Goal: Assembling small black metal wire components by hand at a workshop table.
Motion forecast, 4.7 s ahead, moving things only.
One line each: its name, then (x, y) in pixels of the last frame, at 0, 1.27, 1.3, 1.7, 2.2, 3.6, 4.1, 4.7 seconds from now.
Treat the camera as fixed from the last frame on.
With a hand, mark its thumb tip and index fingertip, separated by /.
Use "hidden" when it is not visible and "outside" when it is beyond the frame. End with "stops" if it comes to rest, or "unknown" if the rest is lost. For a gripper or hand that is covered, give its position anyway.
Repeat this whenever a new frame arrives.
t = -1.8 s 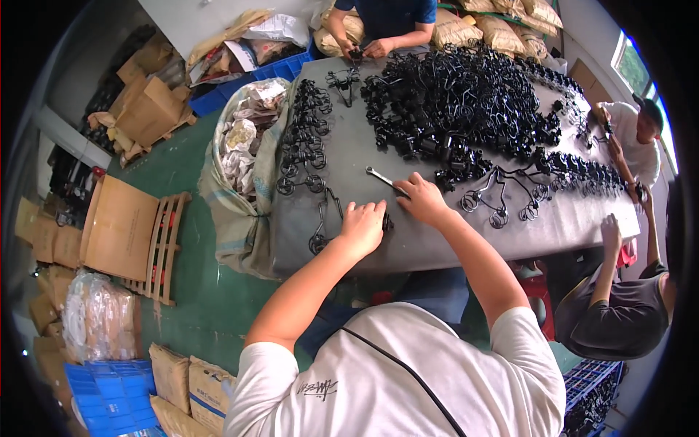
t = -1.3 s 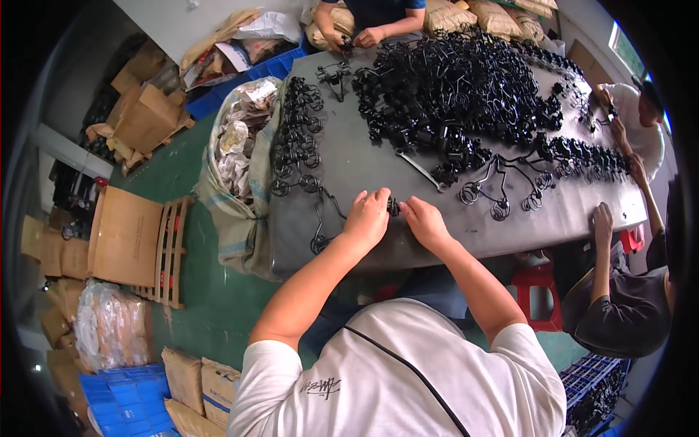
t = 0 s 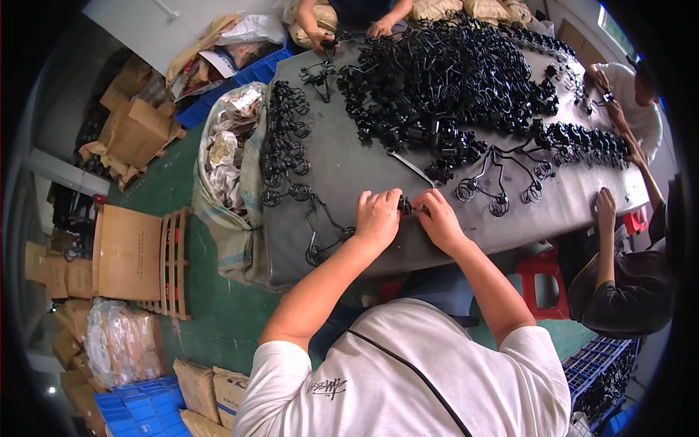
black wire frame with two coils: (325, 226) (325, 226) (325, 226) (325, 226) (332, 223) (368, 227) stops
black plastic clamp: (404, 204) (408, 205) (408, 206) (404, 206) (393, 207) (364, 203) (361, 202) (358, 204)
left hand: (396, 210)/(397, 193) (397, 204)/(400, 193) (397, 204)/(401, 193) (395, 218)/(395, 195) (333, 231)/(310, 207) (360, 217)/(355, 205) (362, 217)/(356, 198) (361, 221)/(359, 196)
right hand: (417, 211)/(417, 204) (424, 209)/(423, 194) (424, 210)/(423, 193) (417, 215)/(416, 189) (403, 212)/(398, 188) (379, 206)/(364, 190) (373, 209)/(367, 189) (420, 191)/(421, 183)

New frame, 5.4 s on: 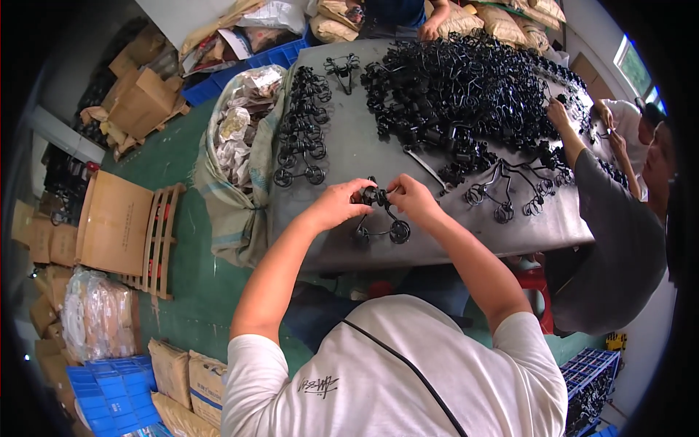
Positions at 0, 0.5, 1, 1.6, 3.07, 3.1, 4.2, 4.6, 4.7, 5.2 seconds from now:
black wire frame with two coils: (379, 216) (379, 218) (382, 218) (379, 218) (385, 222) (385, 221) (393, 223) (399, 225) stops
black plastic clamp: (371, 196) (374, 196) (373, 198) (369, 195) (378, 198) (379, 198) (388, 200) (396, 200) stops
left hand: (370, 213)/(373, 187) (373, 209)/(373, 184) (376, 207)/(357, 200) (362, 200)/(359, 204) (369, 202)/(365, 204) (370, 203)/(365, 204) (383, 205)/(374, 206) (388, 204)/(382, 205) stops
right hand: (389, 196)/(390, 192) (380, 198)/(386, 189) (381, 195)/(384, 185) (428, 208)/(427, 200) (445, 201)/(446, 195) (445, 201)/(445, 196) (402, 208)/(404, 201) (413, 208)/(411, 200) stops

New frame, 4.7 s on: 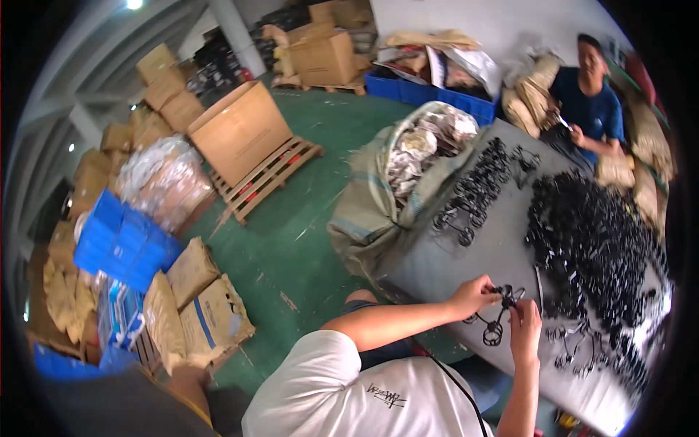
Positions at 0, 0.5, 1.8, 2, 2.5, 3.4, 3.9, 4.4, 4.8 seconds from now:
silver wrench: (540, 291) (540, 291) (540, 291) (540, 291) (540, 291) (540, 291) (537, 282) (520, 305) (510, 320)
black wire frame with two coils: (495, 315) (496, 313) (489, 316) (489, 317) (490, 317) (489, 320) (477, 290) stops
black plastic clamp: (507, 296) (506, 294) (501, 296) (501, 298) (500, 298) (497, 300) (483, 275) (485, 278) (486, 281)
left hand: (498, 296)/(492, 293) (500, 295)/(492, 291) (493, 298)/(486, 294) (492, 300)/(486, 294) (492, 299)/(487, 293) (491, 302)/(484, 294) (474, 281)/(467, 269) (476, 280)/(490, 262) (478, 281)/(489, 264)
right hand: (514, 311)/(517, 306) (514, 309)/(516, 305) (508, 313)/(511, 309) (506, 317)/(509, 312) (509, 310)/(511, 315) (505, 306)/(504, 316) (525, 294)/(532, 283) (511, 305)/(515, 300) (498, 310)/(504, 300)

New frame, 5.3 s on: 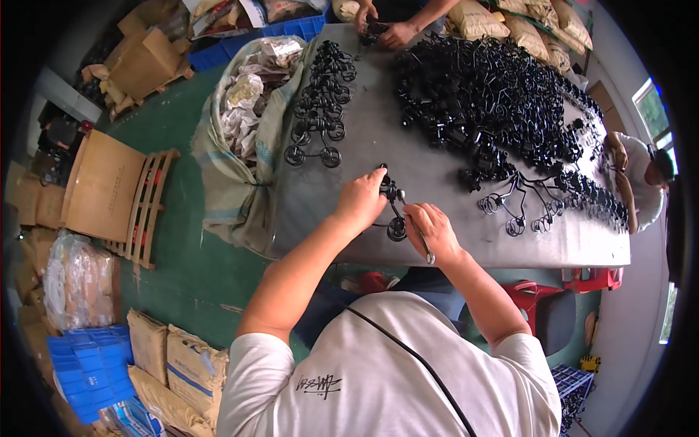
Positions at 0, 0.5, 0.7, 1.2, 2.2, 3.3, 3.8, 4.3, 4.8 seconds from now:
silver wrench: (417, 229) (430, 168) (434, 209) (420, 156) (421, 167) (419, 161) stops
black wire frame with two coils: (388, 210) (390, 211) (388, 211) (389, 209) (304, 173) (304, 165) (309, 143) (312, 143) (317, 149)
black plastic clamp: (390, 189) (389, 189) (389, 190) (391, 188) (293, 148) (301, 138) (302, 121) (298, 122) (307, 134)
left hand: (379, 193)/(381, 169) (380, 197)/(384, 174) (379, 195)/(383, 174) (382, 195)/(386, 172) (298, 156)/(286, 146) (291, 149)/(282, 134) (306, 128)/(296, 111) (303, 132)/(296, 111) (301, 190)/(295, 170)
right hand: (408, 220)/(408, 211) (427, 166)/(422, 173) (419, 205)/(421, 199) (411, 161)/(410, 174) (424, 194)/(427, 180) (417, 187)/(418, 187) (419, 189)/(420, 186) (417, 196)/(418, 194) (422, 193)/(418, 173)

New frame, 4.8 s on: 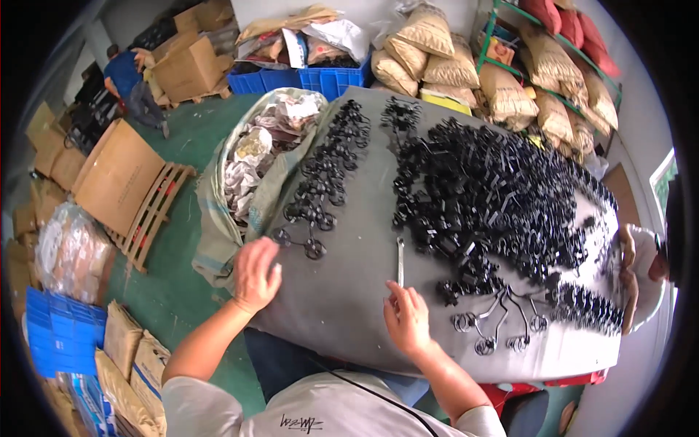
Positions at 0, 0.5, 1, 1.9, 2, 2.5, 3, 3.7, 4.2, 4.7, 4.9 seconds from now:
black wire and clamp assemblies: (401, 116) (392, 111) (399, 120) (312, 321) (297, 319) (284, 281) (289, 264) stops
left hand: (278, 269)/(273, 251) (279, 266)/(264, 250) (282, 266)/(268, 250) (265, 282)/(268, 259) (279, 322)/(281, 290) (267, 290)/(267, 262) (273, 266)/(276, 245) (264, 263)/(263, 244) (273, 273)/(263, 244) (273, 273)/(261, 255) (271, 274)/(261, 256)
right hand: (394, 298)/(392, 279) (384, 123)/(399, 96) (402, 125)/(408, 109) (339, 313)/(322, 325) (324, 312)/(309, 324) (300, 276)/(287, 285) (314, 257)/(287, 258) (302, 273)/(313, 250) (291, 244)/(313, 207) (284, 241)/(304, 204) (307, 198)/(320, 180)

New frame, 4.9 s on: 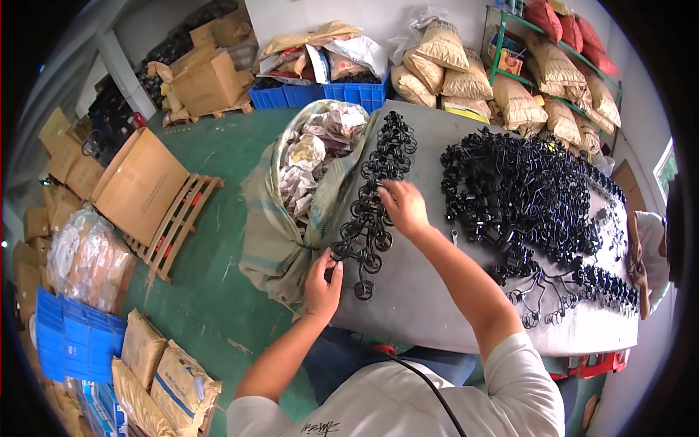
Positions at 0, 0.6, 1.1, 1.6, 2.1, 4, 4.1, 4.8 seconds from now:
black wire and clamp assemblies: (353, 257) (352, 265) (346, 258) (366, 265) (362, 255) (359, 228) stops
black wire frame with two coils: (530, 297) (530, 297) (530, 297) (530, 297) (526, 297) (411, 249) stops
black plastic clamp: hidden hidden (497, 273) (497, 273) (497, 273) (474, 293) (470, 293) (434, 317)
left hand: (339, 266)/(328, 250) (337, 275)/(327, 257) (325, 261)/(317, 246) (373, 266)/(356, 226) (374, 250)/(359, 217) (408, 264)/(422, 240) (418, 276)/(432, 248) (422, 315)/(444, 301)
right hand: (375, 195)/(383, 181) (370, 178)/(386, 155) (376, 228)/(386, 202) (530, 303)/(543, 291) (529, 308)/(541, 296) (472, 290)/(474, 283) stops

